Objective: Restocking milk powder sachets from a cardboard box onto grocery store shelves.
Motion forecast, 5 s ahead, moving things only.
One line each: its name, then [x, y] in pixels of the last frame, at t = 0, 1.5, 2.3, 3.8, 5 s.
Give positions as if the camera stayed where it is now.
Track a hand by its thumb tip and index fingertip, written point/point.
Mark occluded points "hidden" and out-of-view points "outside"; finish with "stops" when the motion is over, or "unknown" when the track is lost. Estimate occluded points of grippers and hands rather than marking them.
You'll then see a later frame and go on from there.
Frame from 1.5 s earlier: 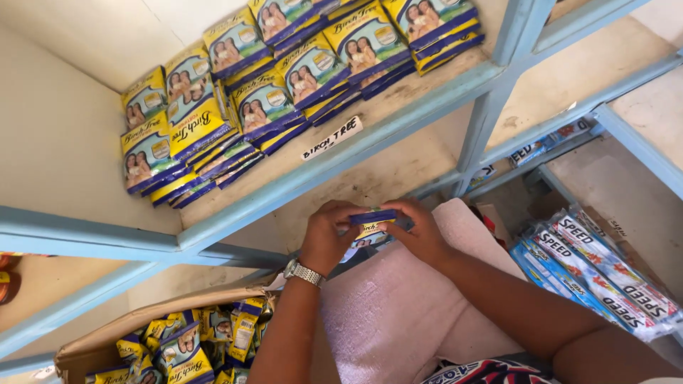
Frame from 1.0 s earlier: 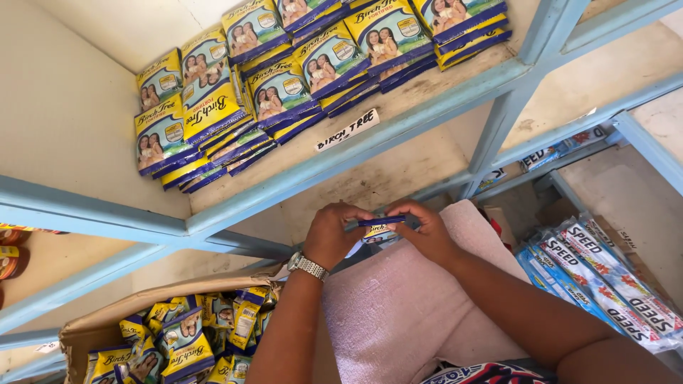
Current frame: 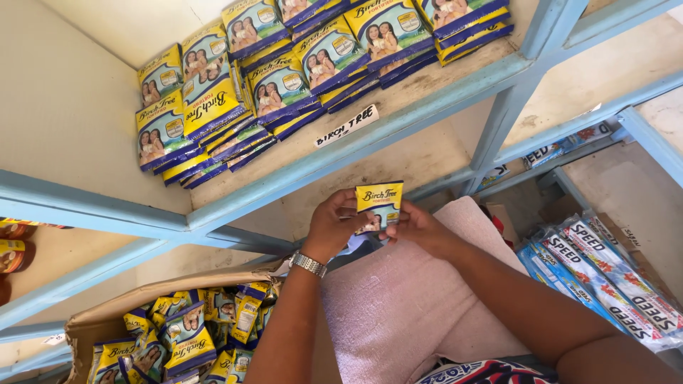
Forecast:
yellow Birch Tree milk sachet: [379, 207] [391, 201] [365, 122] [266, 50] [295, 84]
left hand: [372, 217]/[364, 194] [379, 229]/[380, 210] [344, 175]/[329, 159] [274, 90]/[252, 60] [255, 288]/[265, 280]
right hand: [390, 228]/[381, 211] [410, 225]/[409, 197] [408, 164]/[415, 143] [285, 59]/[260, 23] [326, 300]/[299, 291]

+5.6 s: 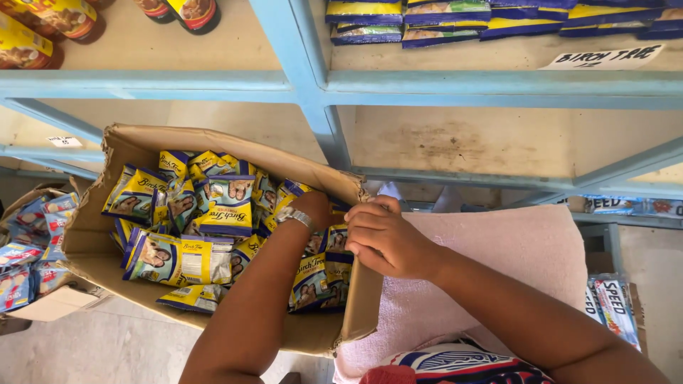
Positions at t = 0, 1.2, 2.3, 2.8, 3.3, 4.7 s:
yellow Birch Tree milk sachet: hidden [329, 228] [355, 198] [376, 210] [396, 205] [419, 201]
left hand: [344, 224]/[328, 211] [316, 221]/[322, 215] [348, 194]/[355, 170] [363, 199]/[369, 188] [367, 205]/[375, 187] [404, 207]/[394, 186]
right hand: [352, 252]/[353, 249] [353, 246]/[346, 239] [374, 211]/[374, 192] [401, 200]/[403, 192] [434, 178]/[434, 181] [441, 225]/[446, 195]

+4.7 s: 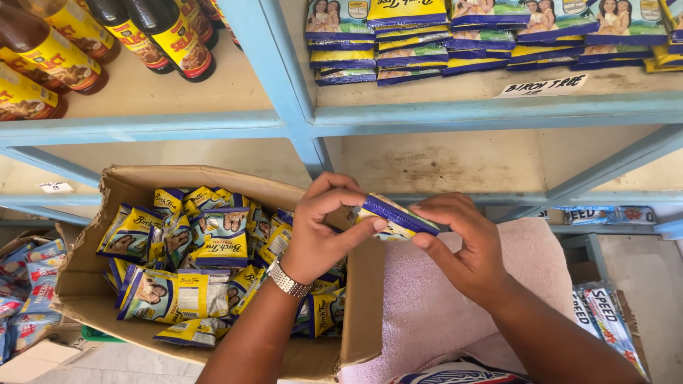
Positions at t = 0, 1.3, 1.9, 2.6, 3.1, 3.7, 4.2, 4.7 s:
yellow Birch Tree milk sachet: [393, 219] [408, 234] [402, 225] [414, 210] [409, 206] [409, 197] [468, 168] [559, 81]
left hand: [380, 226]/[370, 206] [412, 260]/[401, 210] [406, 247]/[398, 206] [390, 233]/[393, 194] [392, 239]/[387, 188] [391, 232]/[383, 183] [441, 209]/[433, 158] [519, 126]/[512, 66]
right hand: [414, 239]/[416, 212] [426, 217]/[426, 218] [420, 226]/[415, 207] [424, 224]/[420, 193] [422, 227]/[420, 205] [439, 229]/[436, 192] [496, 211]/[503, 175] [593, 132]/[601, 88]

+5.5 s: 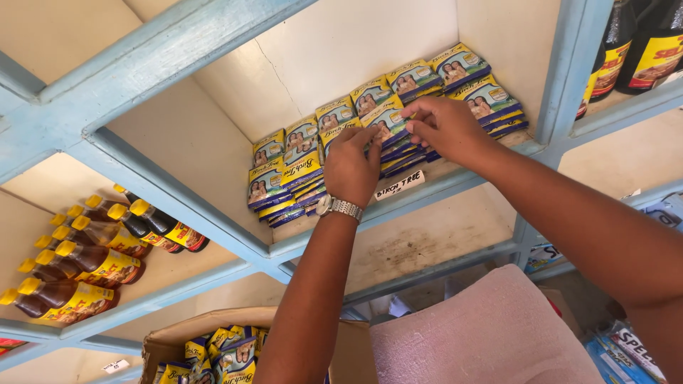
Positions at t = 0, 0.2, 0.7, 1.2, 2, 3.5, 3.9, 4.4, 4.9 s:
yellow Birch Tree twin sachet strip: [281, 349] [281, 349] [281, 349] [281, 349] [281, 349] [290, 367] [281, 370] [287, 362] [297, 367]
left hand: [377, 141]/[376, 132] [383, 129]/[381, 111] [389, 129]/[383, 111] [388, 131]/[378, 107] [281, 278]/[284, 264] [296, 346]/[284, 343] [282, 334]/[278, 340] [266, 324]/[270, 334] [265, 326]/[298, 310]
right hand: [407, 125]/[402, 116] [405, 126]/[402, 116] [410, 130]/[397, 119] [410, 135]/[396, 115] [390, 207]/[397, 186] [296, 375]/[306, 372] [297, 374]/[281, 359] [311, 380]/[277, 366] outside

